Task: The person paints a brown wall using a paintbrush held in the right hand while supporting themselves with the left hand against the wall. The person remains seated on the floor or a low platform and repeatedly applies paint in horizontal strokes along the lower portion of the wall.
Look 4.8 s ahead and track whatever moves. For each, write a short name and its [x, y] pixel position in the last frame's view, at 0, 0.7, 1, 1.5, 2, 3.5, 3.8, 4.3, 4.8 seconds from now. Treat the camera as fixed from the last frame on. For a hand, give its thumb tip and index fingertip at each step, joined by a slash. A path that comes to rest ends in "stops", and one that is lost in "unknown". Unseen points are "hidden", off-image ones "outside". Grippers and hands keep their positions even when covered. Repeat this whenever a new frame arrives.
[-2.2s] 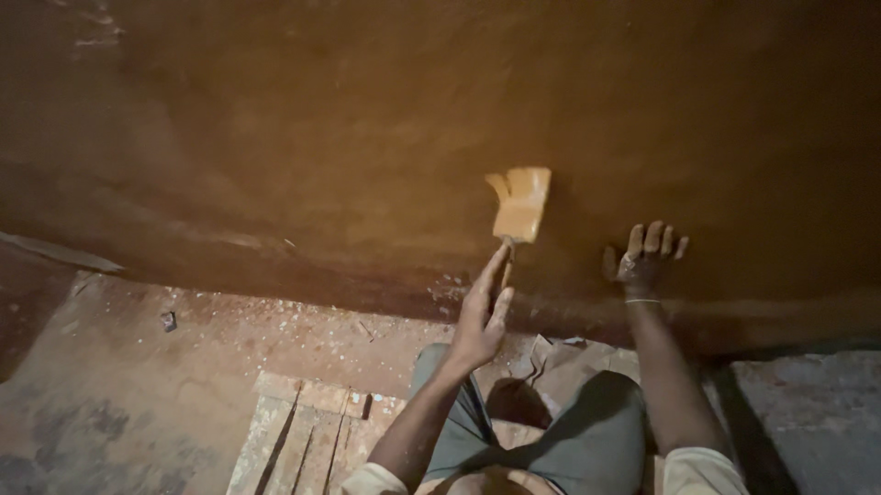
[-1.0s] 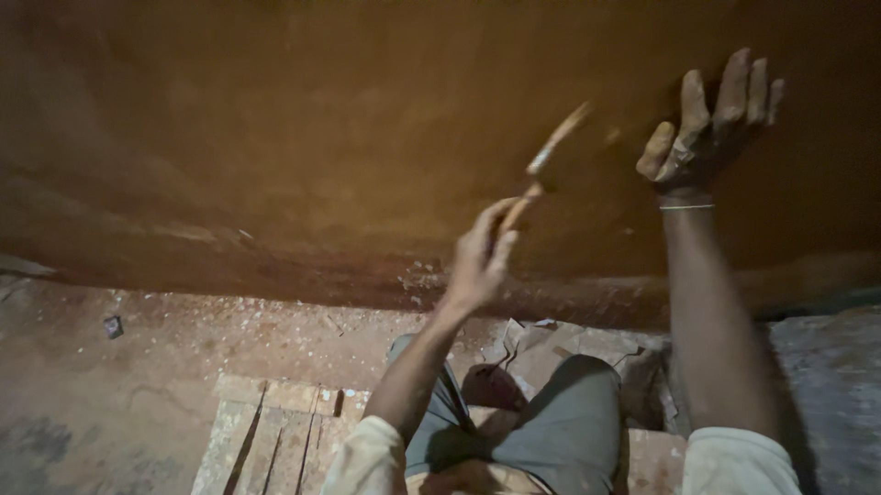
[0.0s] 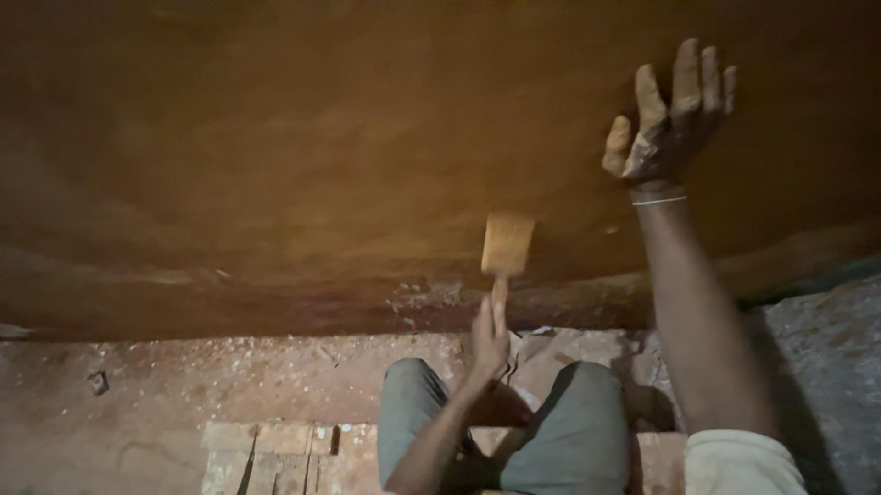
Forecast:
wide paintbrush with wooden handle: [504, 261] [553, 186] [521, 284] [479, 157] [485, 312] [390, 225] [395, 328] [478, 272] [342, 297]
left hand: [499, 299]/[499, 288] [538, 231]/[542, 220] [513, 314]/[517, 306] [474, 217]/[482, 203] [477, 339]/[476, 327] [394, 257]/[401, 252] [402, 352]/[398, 340] [481, 319]/[469, 291] [372, 327]/[356, 310]
right hand: [624, 116]/[644, 68] [626, 120]/[643, 68] [626, 120]/[642, 69] [628, 118]/[643, 68] [633, 117]/[650, 69] [646, 119]/[664, 75] [648, 119]/[667, 77] [645, 116]/[673, 74] [646, 115]/[664, 73]

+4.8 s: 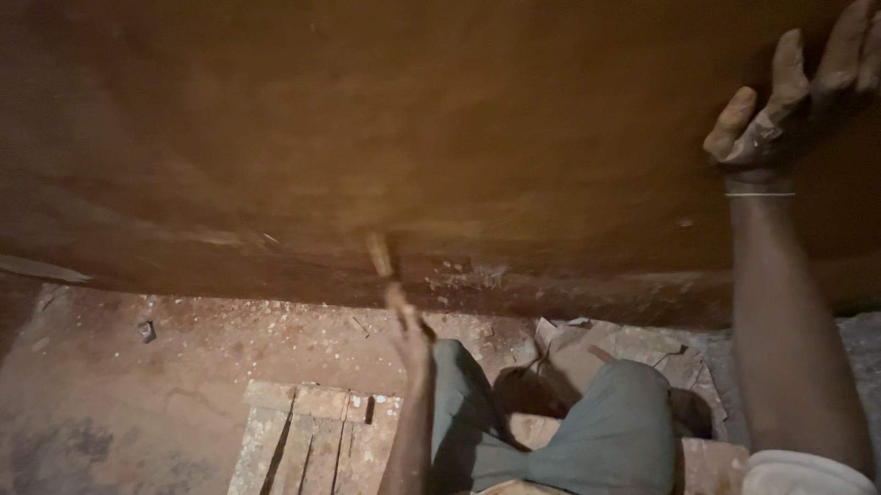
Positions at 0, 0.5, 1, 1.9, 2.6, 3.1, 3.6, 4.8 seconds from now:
wide paintbrush with wooden handle: [385, 269] [570, 269] [367, 228] [348, 242] [490, 199] [317, 190] [587, 204] [437, 224]
left hand: [414, 302]/[399, 284] [542, 318]/[541, 290] [396, 280]/[373, 252] [382, 283]/[361, 264] [483, 260]/[478, 227] [376, 246]/[337, 223] [538, 269]/[542, 222] [424, 293]/[419, 266]
right hand: [756, 93]/[790, 43] [749, 96]/[789, 57] [756, 100]/[799, 48] [739, 96]/[771, 51] [727, 103]/[759, 55] [715, 104]/[744, 55] [716, 102]/[746, 54] [486, 266]/[478, 245]

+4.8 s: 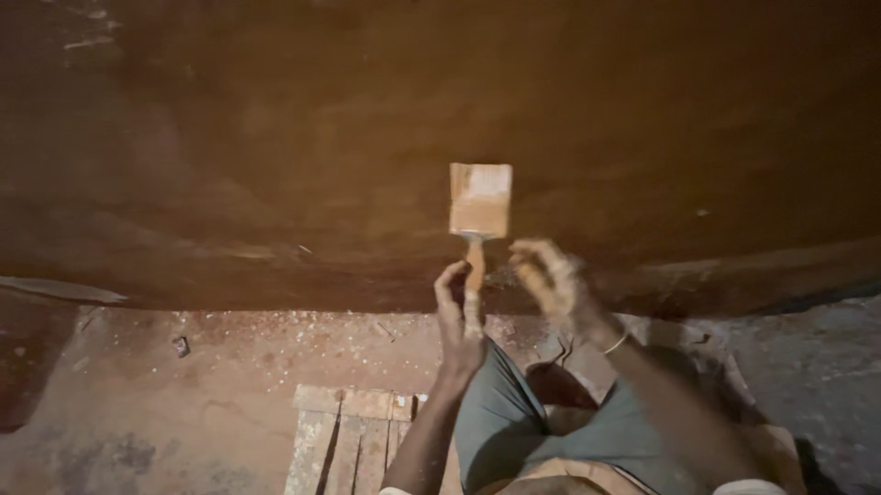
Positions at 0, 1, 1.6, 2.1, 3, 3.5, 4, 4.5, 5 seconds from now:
wide paintbrush with wooden handle: [478, 221] [497, 271] [493, 160] [517, 254] [637, 222] [668, 245] [745, 270] [773, 326] outside
left hand: [470, 289]/[462, 264] [401, 226]/[383, 195] [419, 215]/[402, 181] [430, 217]/[412, 184] [512, 213]/[494, 173] [598, 216]/[578, 166] outside outside [671, 162]/[650, 105]
right hand: [529, 259]/[519, 240] [494, 288]/[489, 286] [503, 223]/[513, 176] [514, 280]/[512, 250] [640, 271]/[637, 231] [660, 279]/[673, 243] [745, 300]/[745, 276] [817, 314]/[816, 290] outside

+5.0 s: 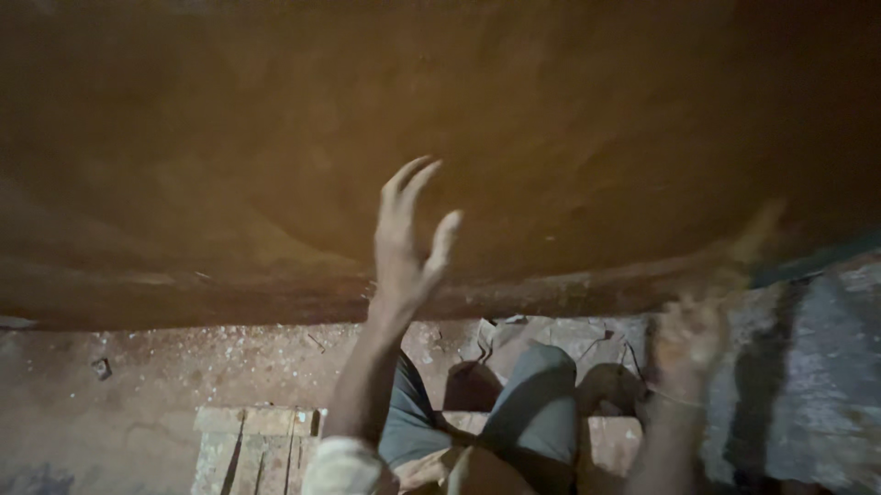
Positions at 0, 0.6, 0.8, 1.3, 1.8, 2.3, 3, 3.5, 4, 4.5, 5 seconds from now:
wide paintbrush with wooden handle: [741, 254] [686, 223] [747, 209] [555, 229] [528, 284] [523, 180] [370, 202] [339, 276] [248, 181] [296, 281] [359, 271]
left hand: [458, 221]/[439, 172] [402, 265]/[368, 232] [406, 270]/[372, 237] [398, 271]/[365, 239] [396, 276]/[363, 243] [380, 281]/[349, 251] [367, 330]/[342, 305] [319, 329]/[292, 309] [304, 333]/[277, 315] [289, 329]/[262, 312] [336, 318]/[314, 295]
right hand: [697, 311]/[702, 286] [669, 292]/[687, 249] [688, 276]/[706, 243] [573, 310]/[582, 254] [538, 313]/[542, 283] [529, 264]/[542, 211] [393, 280]/[395, 225] [343, 305]/[346, 272] [278, 260]/[274, 202] [300, 313]/[297, 278] [386, 304]/[375, 279]

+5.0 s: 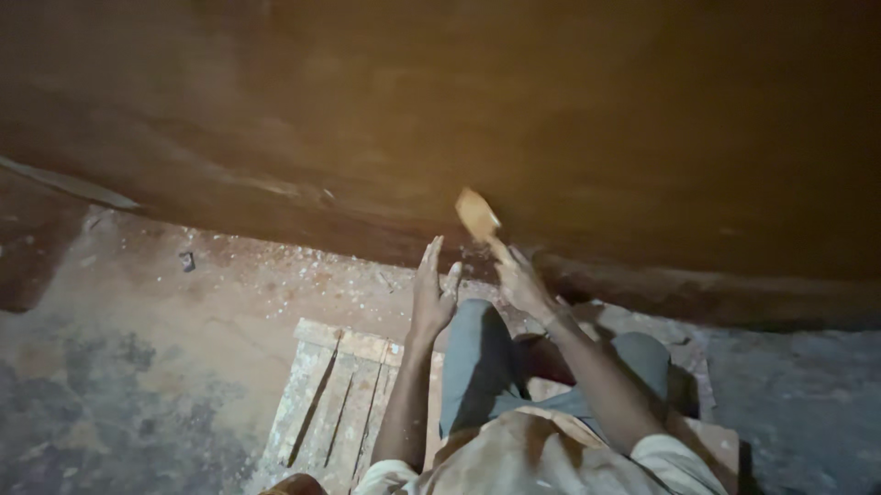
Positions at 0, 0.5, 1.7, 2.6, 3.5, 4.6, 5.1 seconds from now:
wide paintbrush with wooden handle: [483, 226] [816, 300] [611, 265] [684, 269] [733, 258] [722, 189] [663, 264]
left hand: [457, 267]/[438, 239] [523, 254]/[506, 220] [577, 241]/[560, 198] [562, 238]/[544, 191] [565, 232]/[544, 183] [571, 234]/[551, 185] [587, 234]/[570, 182]
right hand: [503, 264]/[497, 236] [763, 317]/[779, 305] [638, 307]/[629, 292] [681, 307]/[681, 293] [722, 307]/[735, 282] [716, 274]/[728, 223] [658, 306]/[668, 273]

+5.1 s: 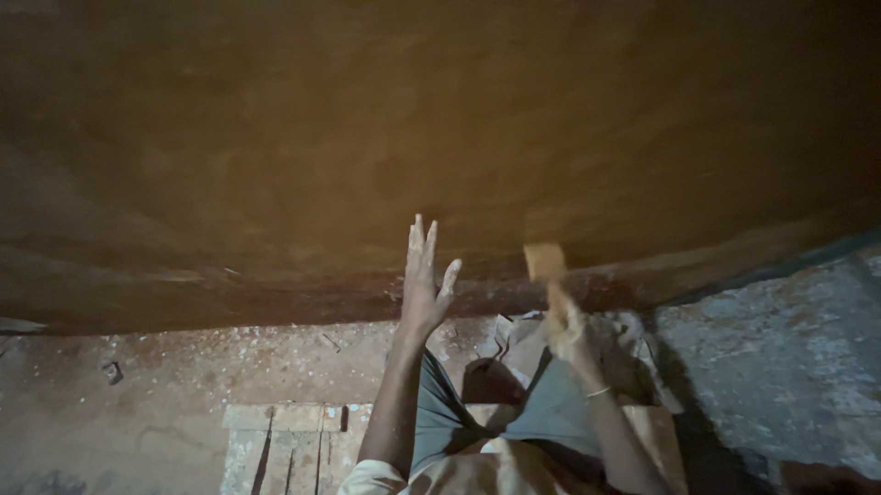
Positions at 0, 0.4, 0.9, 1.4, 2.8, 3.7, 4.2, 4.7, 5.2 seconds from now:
wide paintbrush with wooden handle: [548, 271] [603, 194] [571, 256] [520, 272] [729, 206] [804, 215] [537, 293] [548, 188] [474, 266]
left hand: [460, 263]/[433, 222] [479, 261]/[454, 217] [487, 257]/[458, 214] [485, 256]/[453, 214] [500, 257]/[473, 214] [492, 259]/[467, 218] [469, 262]/[441, 223] [447, 262]/[414, 223] [423, 267]/[394, 230]
right hand: [552, 309]/[555, 278] [602, 272]/[609, 233] [575, 308]/[574, 273] [521, 311]/[520, 283] [725, 293]/[739, 243] [761, 291]/[770, 263] [550, 317]/[544, 295] [556, 267]/[555, 235] [499, 299]/[476, 269]

